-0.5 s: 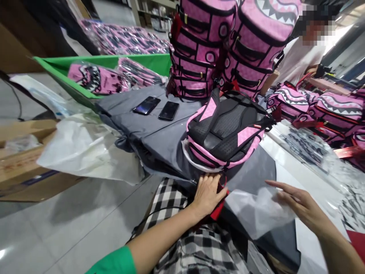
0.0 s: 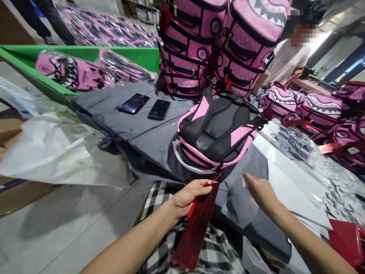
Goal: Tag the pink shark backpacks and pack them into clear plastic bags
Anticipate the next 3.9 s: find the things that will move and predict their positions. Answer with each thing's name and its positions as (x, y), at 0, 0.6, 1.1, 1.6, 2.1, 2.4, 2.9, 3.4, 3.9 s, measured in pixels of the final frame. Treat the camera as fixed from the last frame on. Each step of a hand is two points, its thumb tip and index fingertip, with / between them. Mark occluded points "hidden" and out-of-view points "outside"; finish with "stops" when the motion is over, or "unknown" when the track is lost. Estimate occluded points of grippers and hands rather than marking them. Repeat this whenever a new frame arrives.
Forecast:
red hang tag: (197, 225) (210, 215) (219, 209) (216, 207) stops
translucent white wrapping sheet: (242, 202) (222, 183) (221, 179) (222, 183) (230, 187) (213, 182) hidden hidden hidden
left hand: (216, 192)/(219, 188) (233, 207)/(226, 206) (217, 183)/(218, 176) (214, 176)/(216, 174) (215, 174)/(215, 171) (216, 174)/(216, 175) (220, 178)/(213, 174) unknown
right hand: (245, 187)/(240, 187) (218, 176)/(221, 176) (220, 178)/(221, 176) (226, 170)/(224, 176) (229, 168)/(226, 167) (217, 173)/(216, 174) unknown

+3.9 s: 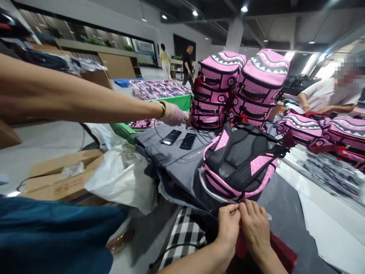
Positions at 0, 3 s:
right hand: (245, 207)/(239, 211) outside

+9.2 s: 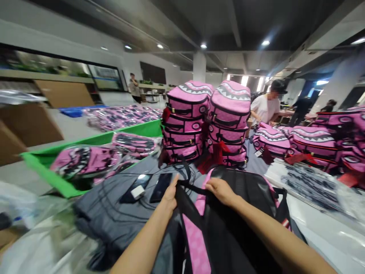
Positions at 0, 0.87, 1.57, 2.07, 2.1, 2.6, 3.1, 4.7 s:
pink shark backpack with black back panel: (237, 225) (249, 228) (238, 229) (238, 233) (236, 232) (263, 258) (241, 256) (237, 219)
left hand: (181, 174)/(181, 186) (234, 163)/(229, 171) (262, 193)/(268, 188) (269, 199)/(271, 202) (269, 198)/(272, 201) (283, 200)/(291, 192) (277, 266)/(267, 267) (248, 198)/(235, 180)
right hand: (204, 187)/(205, 188) outside (269, 174)/(271, 176) (280, 221)/(283, 220) (283, 224)/(286, 223) (299, 194)/(300, 198) (240, 178)/(243, 171) unknown

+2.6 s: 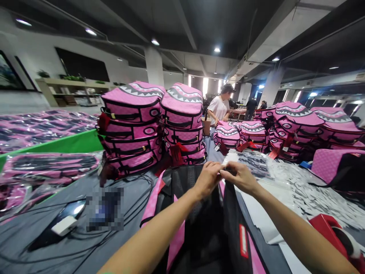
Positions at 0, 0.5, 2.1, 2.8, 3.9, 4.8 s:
pink shark backpack with black back panel: (202, 228) (191, 237) (197, 209) (200, 216) (193, 216) (201, 214)
left hand: (222, 180)/(227, 172) (212, 229)/(209, 235) (204, 187)/(195, 176) (204, 193)/(199, 182) (198, 199)/(200, 197) (199, 239)/(202, 232)
right hand: (224, 172)/(228, 175) (195, 172)/(198, 165) unknown

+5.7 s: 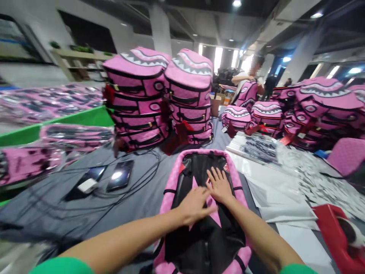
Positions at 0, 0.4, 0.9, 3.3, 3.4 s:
pink shark backpack with black back panel: (204, 213) (201, 202) (199, 195) (200, 222) (200, 222)
large clear plastic bag: hidden (267, 177) (265, 178) (201, 178) (206, 181)
left hand: (215, 210)/(212, 194) (208, 179)/(209, 167) (207, 179)/(208, 166) (173, 180)/(181, 175) (154, 178)/(160, 169)
right hand: (206, 184)/(206, 172) (235, 159)/(232, 159) (238, 158)/(239, 161) (229, 198)/(233, 199) (236, 200)/(240, 204)

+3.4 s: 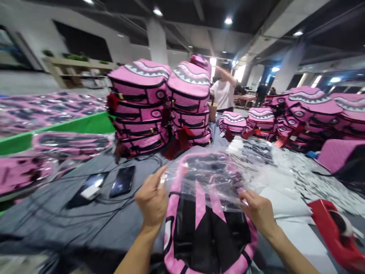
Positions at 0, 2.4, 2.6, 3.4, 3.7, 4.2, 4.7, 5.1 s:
pink shark backpack with black back panel: (209, 217) hidden hidden (212, 177) (205, 180) stops
red hang tag: hidden hidden hidden hidden (235, 255) (245, 262) hidden hidden
translucent white wrapping sheet: hidden hidden hidden hidden (255, 245) (253, 234) (259, 258) outside
large clear plastic bag: (211, 179) hidden hidden (213, 187) (200, 195) (193, 198) (195, 198) (196, 196)

